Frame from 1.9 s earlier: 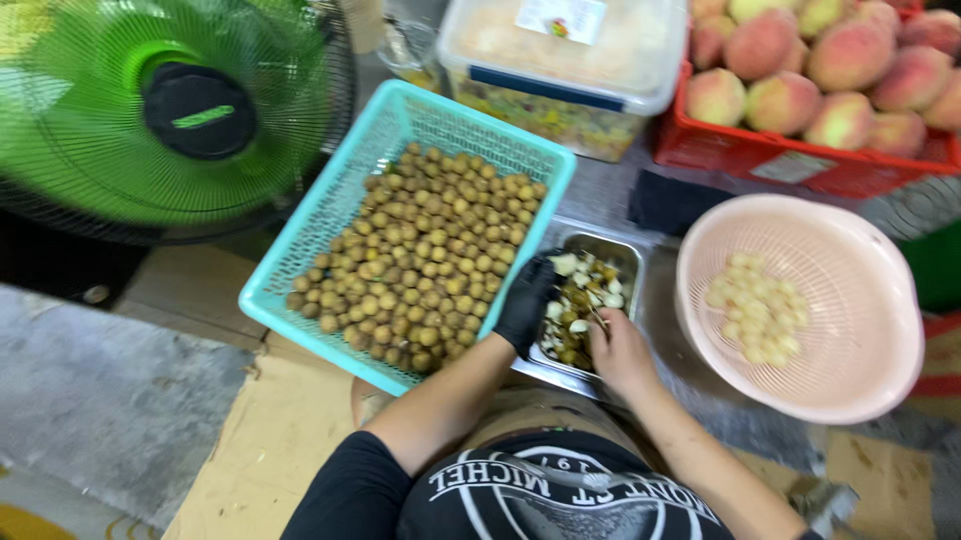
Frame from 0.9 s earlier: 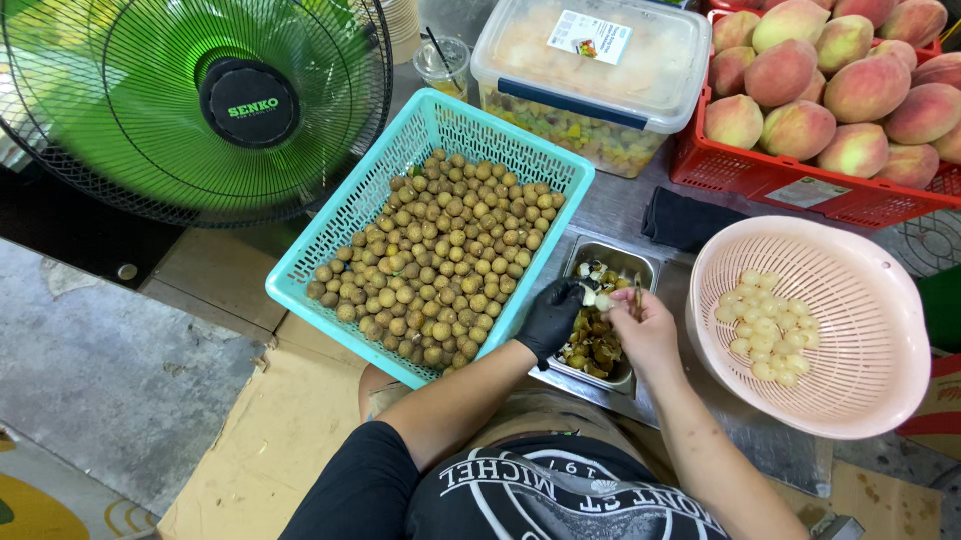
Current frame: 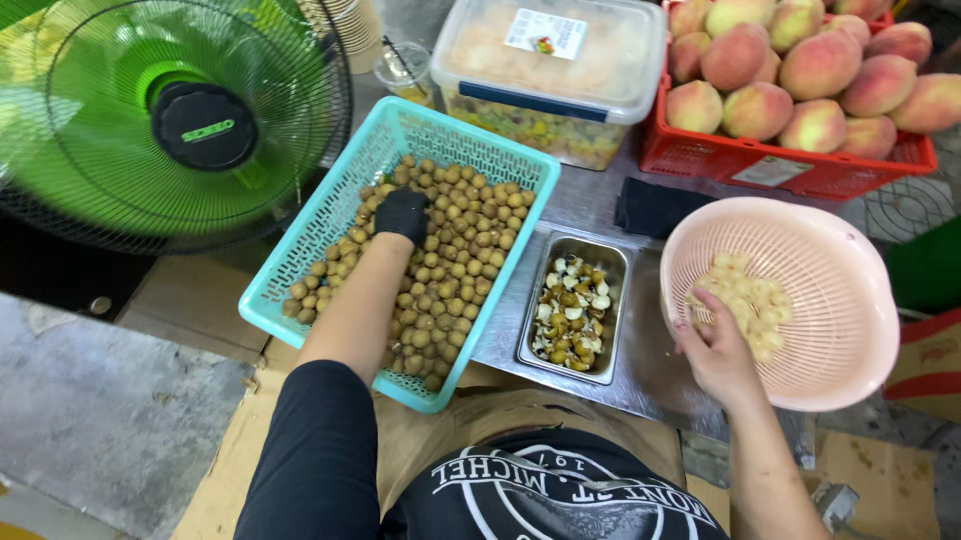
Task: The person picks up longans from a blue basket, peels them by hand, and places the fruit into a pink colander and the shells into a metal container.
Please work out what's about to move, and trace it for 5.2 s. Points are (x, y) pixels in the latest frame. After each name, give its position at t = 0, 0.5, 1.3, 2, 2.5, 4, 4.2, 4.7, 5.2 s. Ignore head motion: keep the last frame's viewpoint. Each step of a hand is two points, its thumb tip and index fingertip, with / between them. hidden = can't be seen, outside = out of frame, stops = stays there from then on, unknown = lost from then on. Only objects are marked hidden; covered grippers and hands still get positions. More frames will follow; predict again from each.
thin metal pitting knife: (694, 318) (603, 312) (694, 341) (613, 307) (570, 289) (565, 306) (681, 354) (562, 312) (563, 311)
longan: hidden (533, 242) (555, 278) (568, 326) (549, 267) (552, 299) (564, 307) (552, 303) (550, 301)
left hand: (420, 219)/(422, 210) (521, 248)/(537, 227) (549, 282)/(560, 272) (564, 315)/(574, 317) (545, 274)/(551, 248) (544, 297)/(552, 287) (555, 283)/(563, 300) (547, 290)/(547, 305) (544, 277)/(560, 306)
right hand: (684, 328)/(699, 295) (598, 315)/(586, 288) (582, 307)/(559, 273) (585, 292)/(580, 282) (576, 299)/(570, 290) (569, 312)/(576, 311) (575, 317)/(581, 310) (565, 314)/(566, 306) (567, 308)/(559, 320)

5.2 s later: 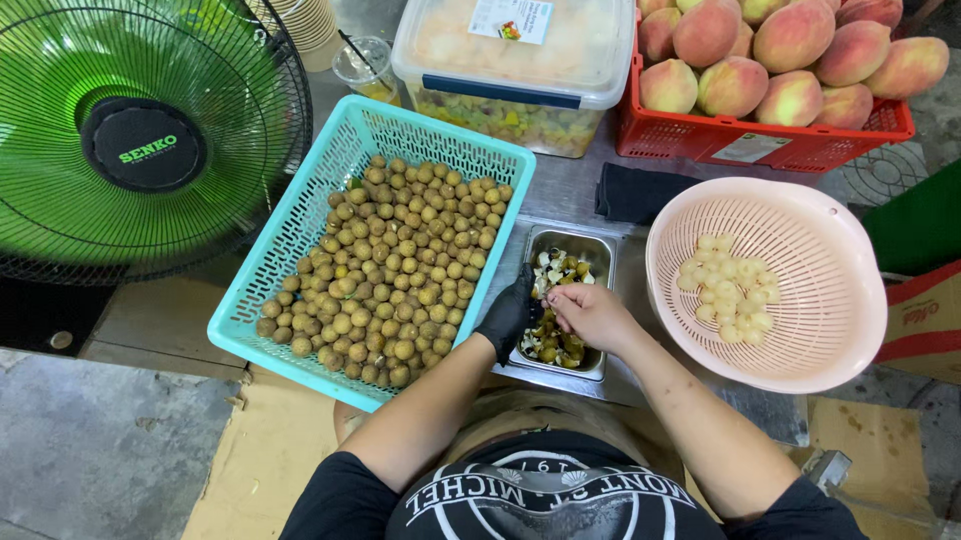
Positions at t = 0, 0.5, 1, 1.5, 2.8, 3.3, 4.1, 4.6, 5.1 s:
thin metal pitting knife: (548, 303) (569, 298) (555, 279) (572, 303) (660, 236) (655, 284) (649, 346) (571, 318) (549, 340)
longan: (536, 293) (539, 276) (546, 285) (538, 271) (639, 221) hidden hidden hidden hidden
left hand: (528, 269)/(546, 297) (525, 270)/(535, 278) (544, 296)/(548, 275) (532, 282)/(532, 258) (513, 256)/(515, 231) (375, 244)/(384, 232) (432, 276)/(440, 272) (430, 271)/(437, 259) (426, 285)/(432, 265)
right hand: (552, 299)/(545, 311) (562, 297)/(556, 306) (555, 286)/(558, 279) (560, 303)/(565, 302) (630, 249)/(659, 216) (495, 342)/(484, 337) (551, 335)/(543, 293) (574, 336)/(563, 320) (554, 349)/(544, 336)

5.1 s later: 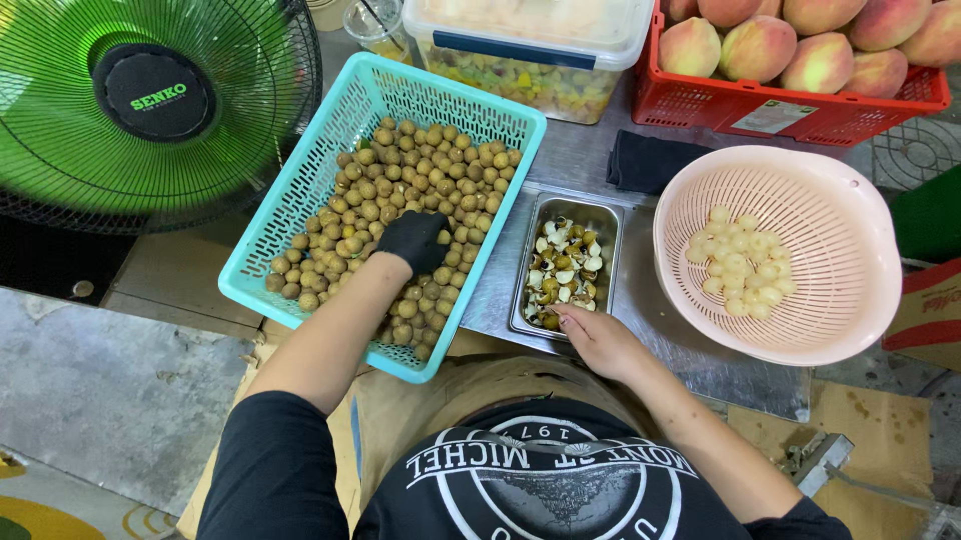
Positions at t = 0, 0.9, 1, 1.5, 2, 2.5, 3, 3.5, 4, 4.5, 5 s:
thin metal pitting knife: (559, 312) (698, 304) (693, 305) (622, 279) (565, 258) (563, 271) (680, 305) (560, 283) (584, 265) (593, 272) (583, 265)
longan: hidden (551, 247) (555, 251) (554, 268) (547, 244) (550, 267) (555, 271) (548, 274) (549, 260) (557, 255) (562, 265)
left hand: (437, 253)/(443, 233) (542, 247)/(558, 239) (547, 248)/(560, 243) (549, 266)/(557, 264) (543, 255)/(549, 231) (537, 255)/(545, 249) (544, 264)/(552, 257) (546, 256)/(558, 271) (538, 247)/(545, 251) (550, 264)/(560, 246) (556, 271)/(560, 254)
right hand: (563, 321)/(554, 308) (576, 272)/(556, 234) (577, 275)/(557, 241) (586, 239)/(581, 225) (568, 267)/(562, 261) (565, 274)/(575, 276) (568, 281)/(584, 283) (564, 281)/(559, 295) (570, 280)/(570, 280) (572, 280)/(576, 257) (567, 262)/(570, 258)

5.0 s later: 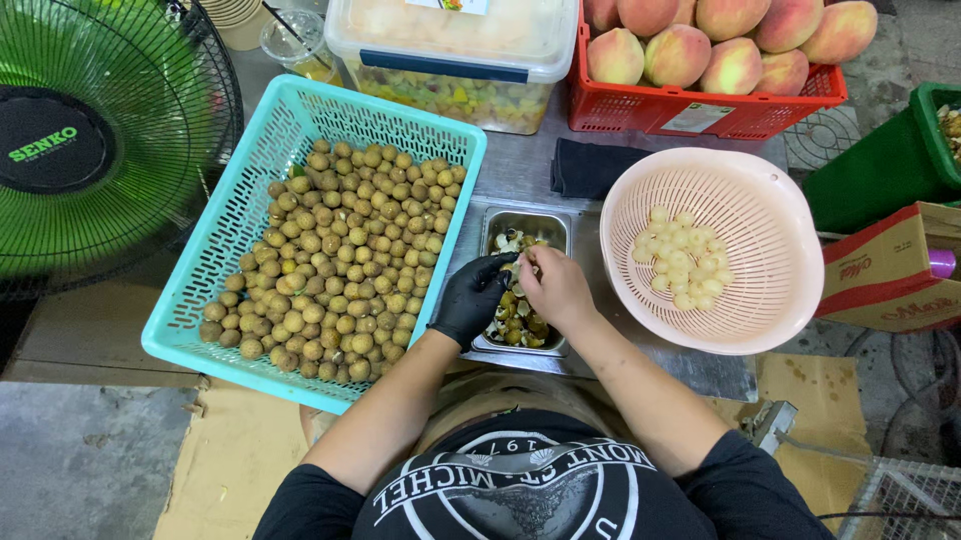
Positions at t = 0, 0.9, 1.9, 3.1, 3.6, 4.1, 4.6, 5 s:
thin metal pitting knife: (533, 268) (558, 259) (525, 301) (620, 248) (532, 260) (649, 305) (619, 305) (538, 246)
longan: (514, 270) (518, 271) (513, 292) hidden hidden hidden hidden hidden
longan: hidden hidden hidden (424, 222) (486, 237) (504, 253) (501, 253) (510, 255)
left hand: (509, 276)/(510, 259) (507, 269)/(513, 251) (513, 280)/(519, 276) (431, 236)/(424, 214) (481, 246)/(497, 224) (493, 254)/(507, 244) (492, 250)/(501, 247) (504, 259)/(513, 245)
right hand: (518, 267)/(520, 263) (534, 272)/(535, 268) (517, 303)/(516, 284) (623, 257)/(609, 245) (537, 275)/(522, 238) (531, 282)/(509, 242) (522, 272)/(505, 244) (541, 253)/(534, 234)

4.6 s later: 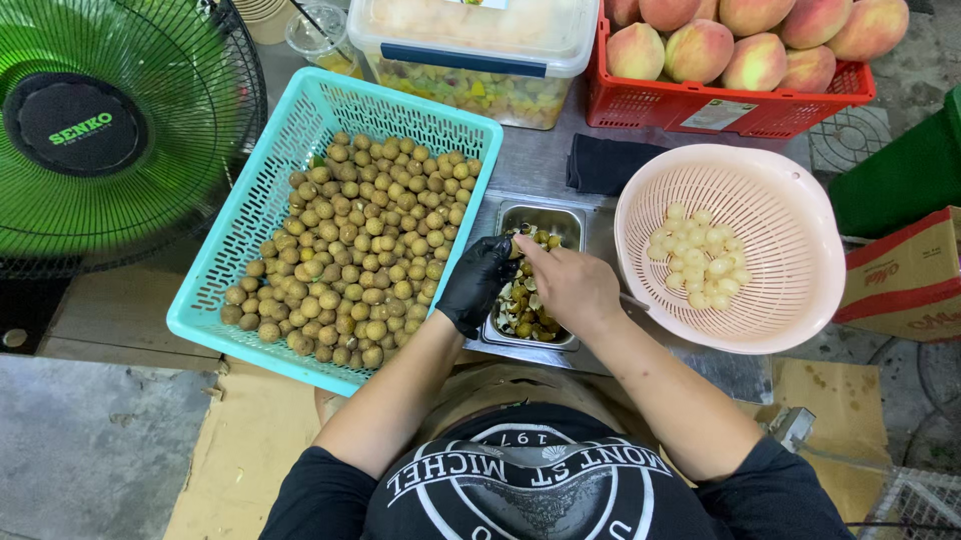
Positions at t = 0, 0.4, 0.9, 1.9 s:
thin metal pitting knife: (631, 301) (551, 242) (533, 254) (541, 261)
left hand: (505, 244)/(514, 242) (516, 253)/(527, 239) (511, 251)/(514, 226) (525, 260)/(525, 233)
right hand: (534, 266)/(519, 237) (554, 248)/(547, 229) (538, 263)/(535, 257) (546, 269)/(552, 265)

